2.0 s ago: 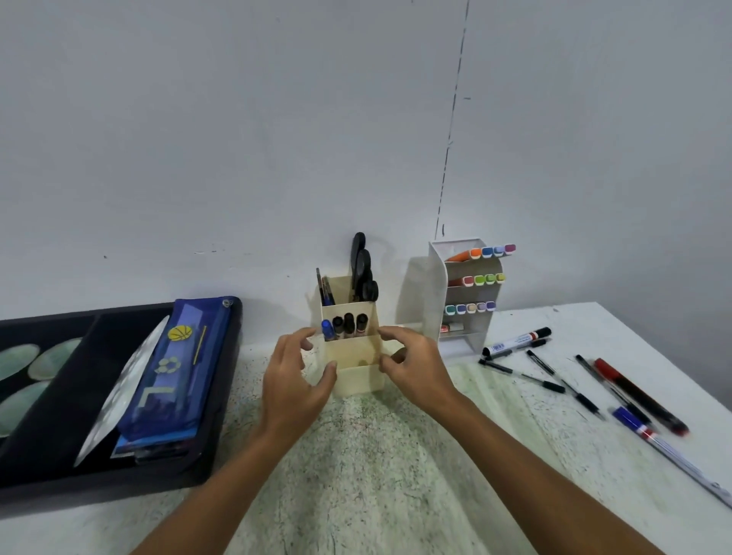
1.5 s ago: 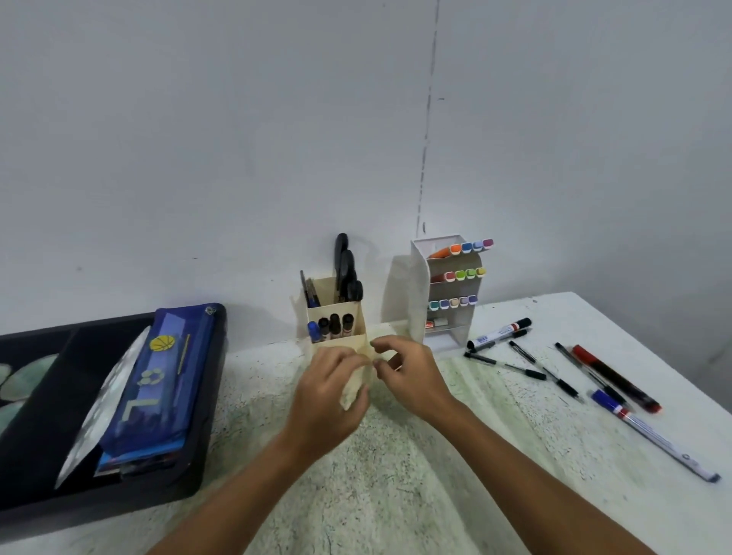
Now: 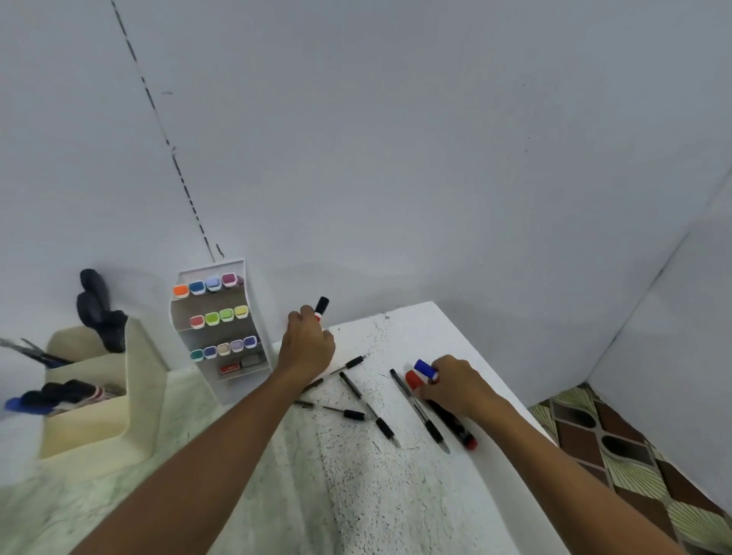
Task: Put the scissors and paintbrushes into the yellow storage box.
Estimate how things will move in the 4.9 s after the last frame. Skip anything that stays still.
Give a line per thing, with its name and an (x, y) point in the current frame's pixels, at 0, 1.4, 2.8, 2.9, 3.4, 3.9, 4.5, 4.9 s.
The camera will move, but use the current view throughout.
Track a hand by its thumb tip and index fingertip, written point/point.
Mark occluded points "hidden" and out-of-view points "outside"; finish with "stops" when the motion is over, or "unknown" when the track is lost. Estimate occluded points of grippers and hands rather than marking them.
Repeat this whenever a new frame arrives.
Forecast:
black-capped and red-capped white markers: (316, 318) (381, 326) (347, 324) (326, 332) (66, 438) outside outside outside
blue marker and thick red marker: (446, 400) (430, 340) (364, 348) (341, 357) (56, 453) outside outside (10, 349)
left hand: (320, 328)/(314, 319) (394, 311)/(401, 306) (328, 322)/(364, 324) (311, 332)/(354, 330) (24, 413)/(102, 385) outside outside outside
right hand: (414, 387)/(431, 380) (402, 304)/(408, 311) (344, 305)/(337, 301) (321, 317)/(317, 310) (55, 421)/(35, 412) outside outside (22, 369)/(37, 345)

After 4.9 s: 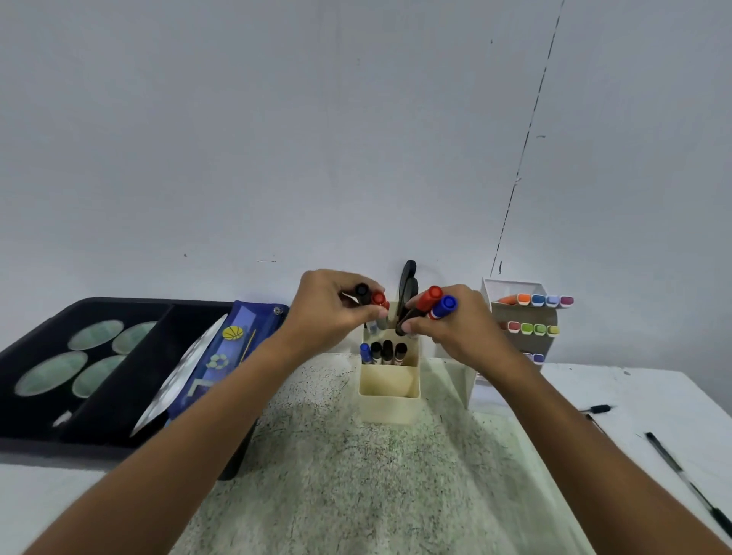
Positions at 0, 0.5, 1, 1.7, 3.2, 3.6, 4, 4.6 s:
black-capped and red-capped white markers: (373, 312) (373, 331) (372, 334) (372, 335) stops
blue marker and thick red marker: (426, 311) (411, 329) (405, 342) (407, 345) stops
bunch of black pens: (646, 458) (646, 458) (646, 458) (646, 458) (646, 458) (646, 458) (649, 437) (589, 404)
left hand: (386, 312)/(388, 292) (382, 337)/(385, 318) (379, 338)/(384, 319) (378, 334)/(380, 312) (507, 468)/(514, 460) (599, 445)/(593, 436) (640, 428)/(641, 438) (582, 418)/(580, 397)
right hand: (402, 326)/(407, 311) (387, 332)/(405, 350) (394, 350)/(395, 325) (394, 352)/(395, 331) (541, 440)/(531, 427) (657, 492)/(661, 491) (698, 449)/(703, 453) (697, 465)/(690, 474)

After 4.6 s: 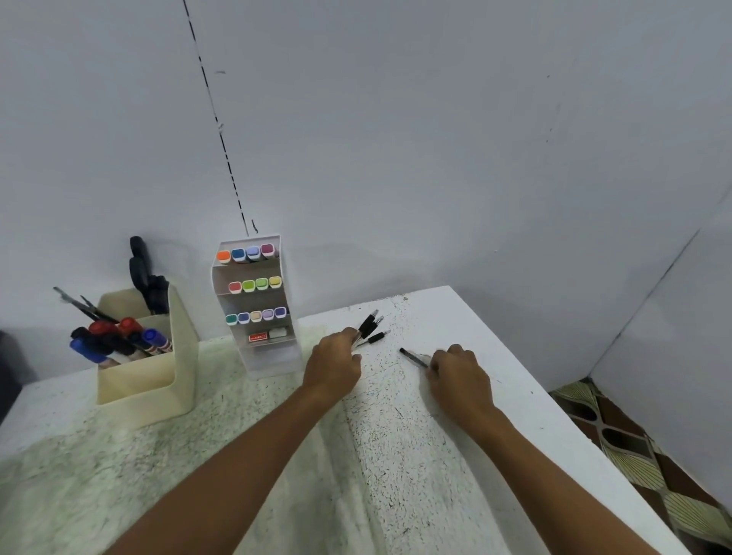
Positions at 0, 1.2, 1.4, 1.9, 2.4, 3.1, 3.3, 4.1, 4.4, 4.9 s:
bunch of black pens: (361, 336) (366, 338) (361, 329) (368, 336) (380, 334) (321, 353) (229, 380) (78, 370) (86, 369) (89, 365)
left hand: (353, 351)/(355, 332) (360, 345)/(363, 339) (360, 364)/(349, 316) (367, 365)/(348, 319) (345, 326)/(371, 335) (270, 344)/(325, 347) (188, 373)/(243, 368) (101, 391)/(116, 396) (110, 392)/(116, 398) (117, 381)/(106, 379)
right hand: (437, 361)/(437, 369) (367, 331)/(362, 339) (355, 333)/(346, 338) (350, 338)/(346, 341) (378, 313)/(368, 320) (309, 324)/(304, 313) (205, 355)/(191, 358) (26, 352)/(57, 365) (41, 367)/(68, 371) (70, 357)/(91, 355)

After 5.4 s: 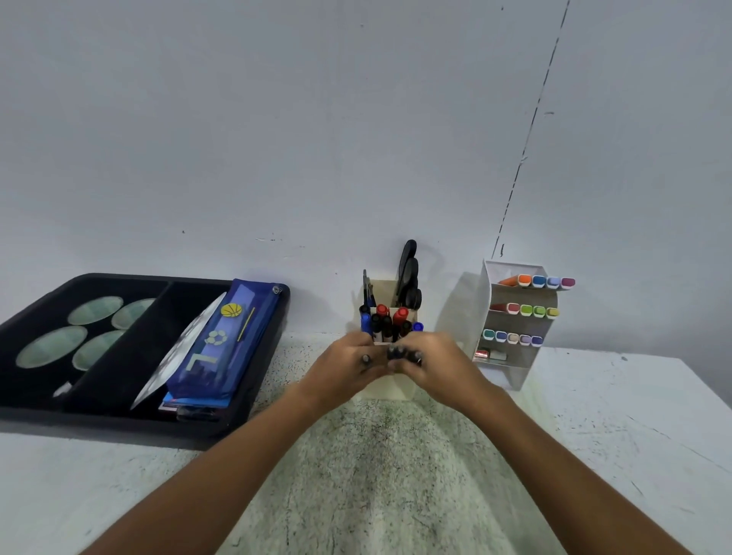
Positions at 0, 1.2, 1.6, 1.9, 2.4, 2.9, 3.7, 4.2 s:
bunch of black pens: (391, 357) (377, 363) (378, 366) (381, 357) stops
white rack of colored markers: (514, 324) (514, 324) (514, 324) (514, 324) (514, 324) (514, 324) (495, 319) (477, 313)
left hand: (391, 369)/(390, 357) (376, 370)/(377, 354) (379, 376)/(378, 354) (375, 386)/(349, 334) (379, 379)/(374, 336) (409, 392)/(364, 345) (427, 374)/(363, 349) (428, 375)/(365, 349)
right hand: (389, 360)/(389, 358) (385, 369)/(379, 353) (386, 374)/(384, 356) (401, 386)/(419, 351) (403, 375)/(410, 345) (457, 384)/(486, 368) (447, 364)/(512, 352) (430, 357)/(497, 344)

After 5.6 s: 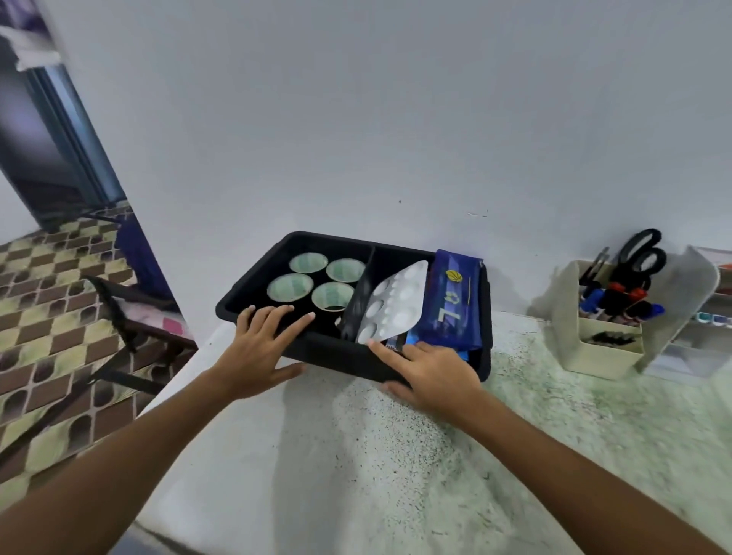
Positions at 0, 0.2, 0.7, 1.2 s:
black tray of art supplies: (360, 304) (363, 306) (421, 324) (420, 323)
left hand: (307, 363)/(305, 318) (314, 365)/(311, 321) (376, 397)/(376, 345) (344, 355)/(315, 302)
right hand: (384, 389)/(375, 344) (386, 385)/(376, 339) (472, 411)/(460, 366) (514, 402)/(577, 353)

